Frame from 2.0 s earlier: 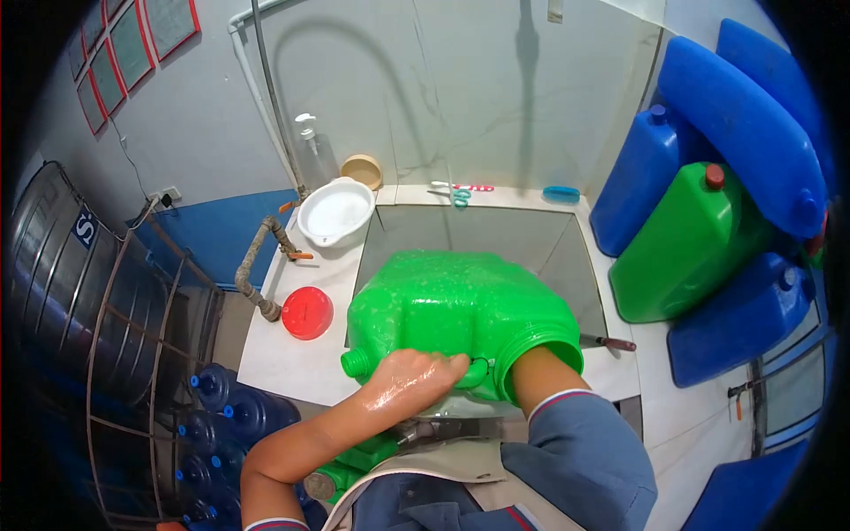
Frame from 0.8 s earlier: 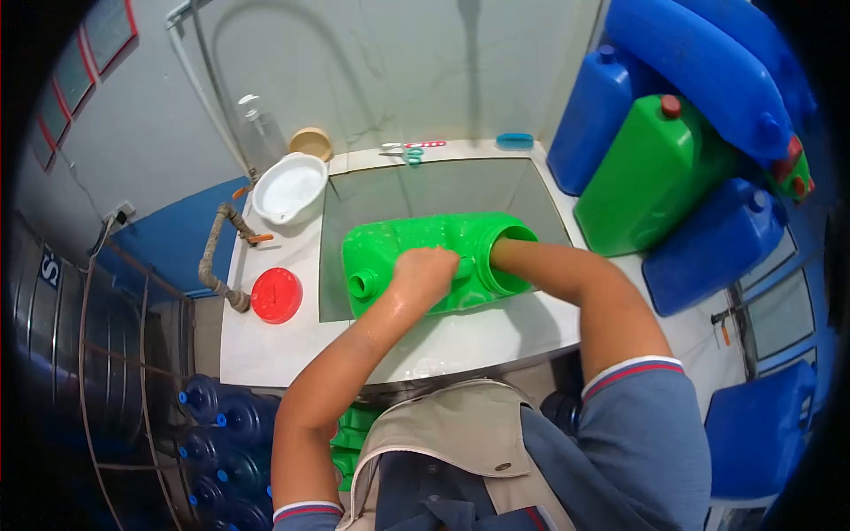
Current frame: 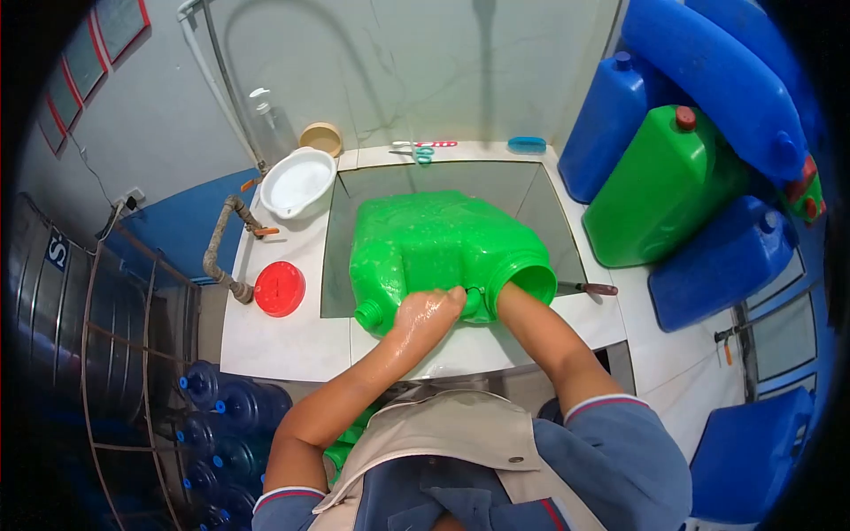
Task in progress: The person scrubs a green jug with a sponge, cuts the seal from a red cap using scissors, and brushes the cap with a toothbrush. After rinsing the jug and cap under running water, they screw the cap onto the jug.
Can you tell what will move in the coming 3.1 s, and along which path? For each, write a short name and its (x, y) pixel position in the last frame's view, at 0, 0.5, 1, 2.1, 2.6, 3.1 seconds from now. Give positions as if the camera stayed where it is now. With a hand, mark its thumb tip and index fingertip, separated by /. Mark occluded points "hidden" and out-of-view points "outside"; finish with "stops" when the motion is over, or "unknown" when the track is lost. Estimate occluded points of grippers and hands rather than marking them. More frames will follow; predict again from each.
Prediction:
green wide-mouth plastic jug: (445, 255) (444, 261) (445, 257) (430, 244) (437, 249) (400, 227)
yellow sponge: hidden hidden hidden (474, 216) (487, 224) (487, 227)
left hand: (446, 303)/(444, 304) (441, 286)/(439, 280) (436, 263)/(431, 256) (380, 264)/(378, 258) (390, 260)/(386, 253) (366, 259)/(365, 252)
right hand: (451, 244)/(441, 246) (484, 261)/(475, 261) (462, 228)/(463, 225) (474, 216)/(472, 214) (491, 227)/(491, 227) (490, 228)/(487, 226)

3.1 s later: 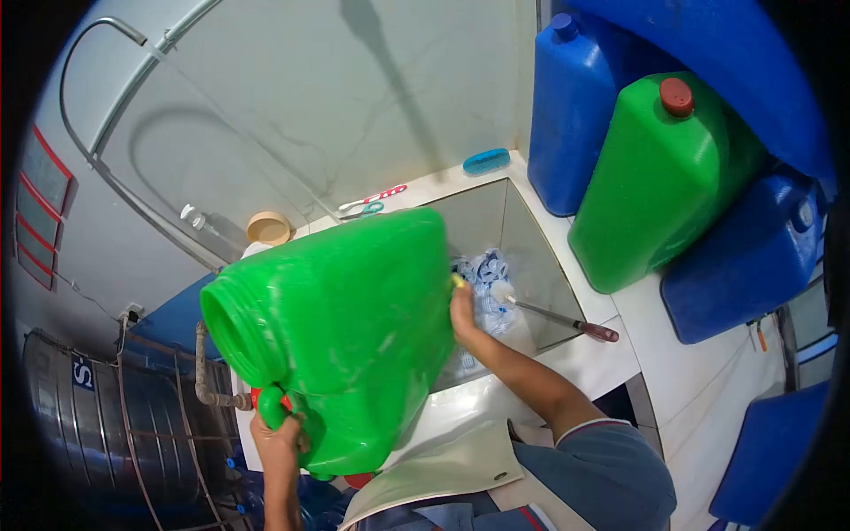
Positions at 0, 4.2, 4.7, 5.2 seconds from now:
yellow sponge: (458, 280) (252, 281) stops
teal-handled scissors: (368, 208) (306, 273) (341, 251) (340, 245)
clear plastic cap seal: hidden (255, 318) (255, 318) (334, 271)
right hand: (461, 282)/(459, 278) (325, 255)/(327, 244) (362, 256)/(359, 237) (344, 270)/(355, 260)

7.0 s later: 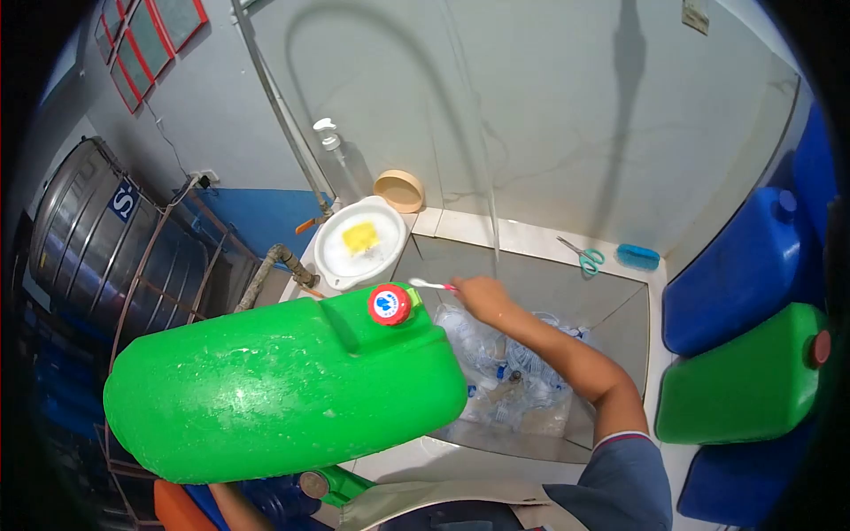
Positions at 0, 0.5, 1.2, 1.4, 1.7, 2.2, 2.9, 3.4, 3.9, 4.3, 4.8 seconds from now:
green wide-mouth plastic jug: (286, 388) (289, 367) (293, 343) (295, 340) (293, 338) (295, 351) hidden hidden hidden (325, 346) (461, 356)
pink and white toothbrush: (444, 285) (352, 322) (381, 422) (414, 369) (424, 359) (390, 422) (445, 343) (478, 318) (471, 300) (516, 233) (488, 221)
left hand: (193, 403)/(186, 394) (192, 404)/(183, 393) (195, 387)/(185, 374) (195, 385)/(184, 371) (193, 381)/(182, 366) (191, 387)/(175, 371) unknown
right hand: (457, 286)/(459, 283) (447, 265)/(435, 248) (464, 316)/(451, 295) (455, 316)/(444, 300) (462, 310)/(451, 292) (482, 312)/(461, 297) (494, 293)/(494, 283) (495, 303)/(489, 291) (488, 307)/(476, 293) (529, 239)/(521, 231) (497, 226)/(490, 231)

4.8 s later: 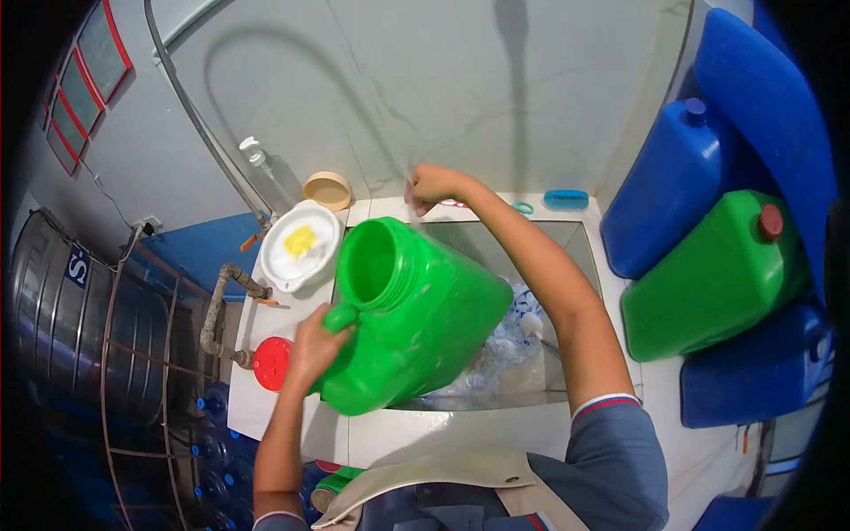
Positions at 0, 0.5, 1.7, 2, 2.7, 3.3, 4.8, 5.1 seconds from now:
green wide-mouth plastic jug: (409, 319) (426, 316) (448, 295) (450, 294) (420, 316) (439, 298) (333, 309) (305, 272)
left hand: (349, 329)/(339, 318) (407, 307)/(404, 305) (447, 263)/(448, 245) (443, 258)/(438, 242) (405, 293)/(398, 303) (428, 252)/(420, 265) (254, 411)/(277, 394) (234, 396)/(254, 378)
right hand: (416, 196)/(412, 202) (414, 221)/(411, 227) (408, 205)/(406, 212) (412, 208)/(410, 215) (416, 211)/(414, 217) (407, 201)/(403, 209) (329, 149)/(365, 134) (324, 130)/(359, 117)

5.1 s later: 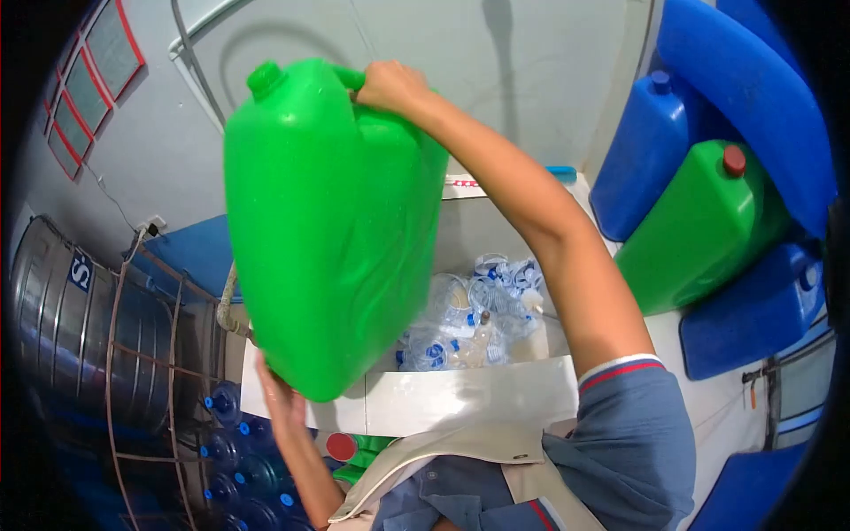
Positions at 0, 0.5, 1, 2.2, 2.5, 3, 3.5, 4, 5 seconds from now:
green wide-mouth plastic jug: (332, 226) (430, 230) (521, 191) (435, 280) (430, 281) (445, 257) (444, 266) (440, 272) (432, 274)
left hand: (256, 356)/(275, 340) (254, 252)/(261, 212) (589, 105)/(547, 59) (420, 264)/(413, 265) (410, 266)/(405, 270) (430, 226)/(420, 206) (435, 238)/(424, 237) (433, 238)/(420, 250) (411, 247)/(402, 256)
right hand: (350, 104)/(377, 96) (522, 211)/(508, 206) (512, 227)/(499, 221) (426, 190)/(425, 195) (420, 189)/(422, 191) (417, 178)/(414, 184) (420, 176)/(419, 181) (461, 257)/(449, 241) (415, 180)/(415, 186)

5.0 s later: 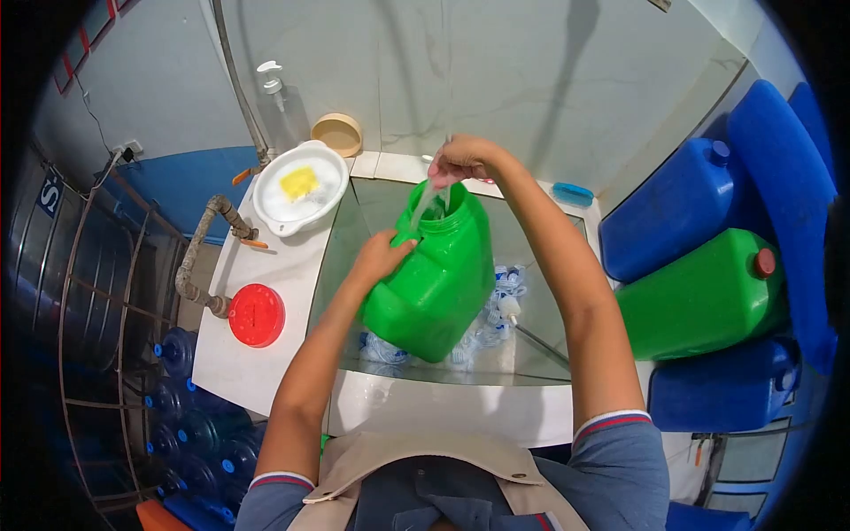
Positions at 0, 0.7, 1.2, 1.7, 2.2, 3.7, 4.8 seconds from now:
green wide-mouth plastic jug: (428, 275) (451, 263) (460, 265) (459, 268) (459, 267) (451, 259) (376, 187)
teal-handled scissors: hidden (524, 185) hidden hidden hidden hidden (547, 212)
left hand: (411, 240)/(397, 246) (442, 244)/(429, 250) (454, 241)/(437, 250) (457, 241)/(439, 250) (456, 237)/(438, 246) (442, 221)/(434, 199) (322, 296)/(342, 296)
right hand: (437, 167)/(434, 174) (527, 204)/(525, 189) (507, 230)/(497, 211) (500, 239)/(493, 217) (488, 246)/(477, 224) (438, 167)/(431, 169) (400, 45)/(420, 15)

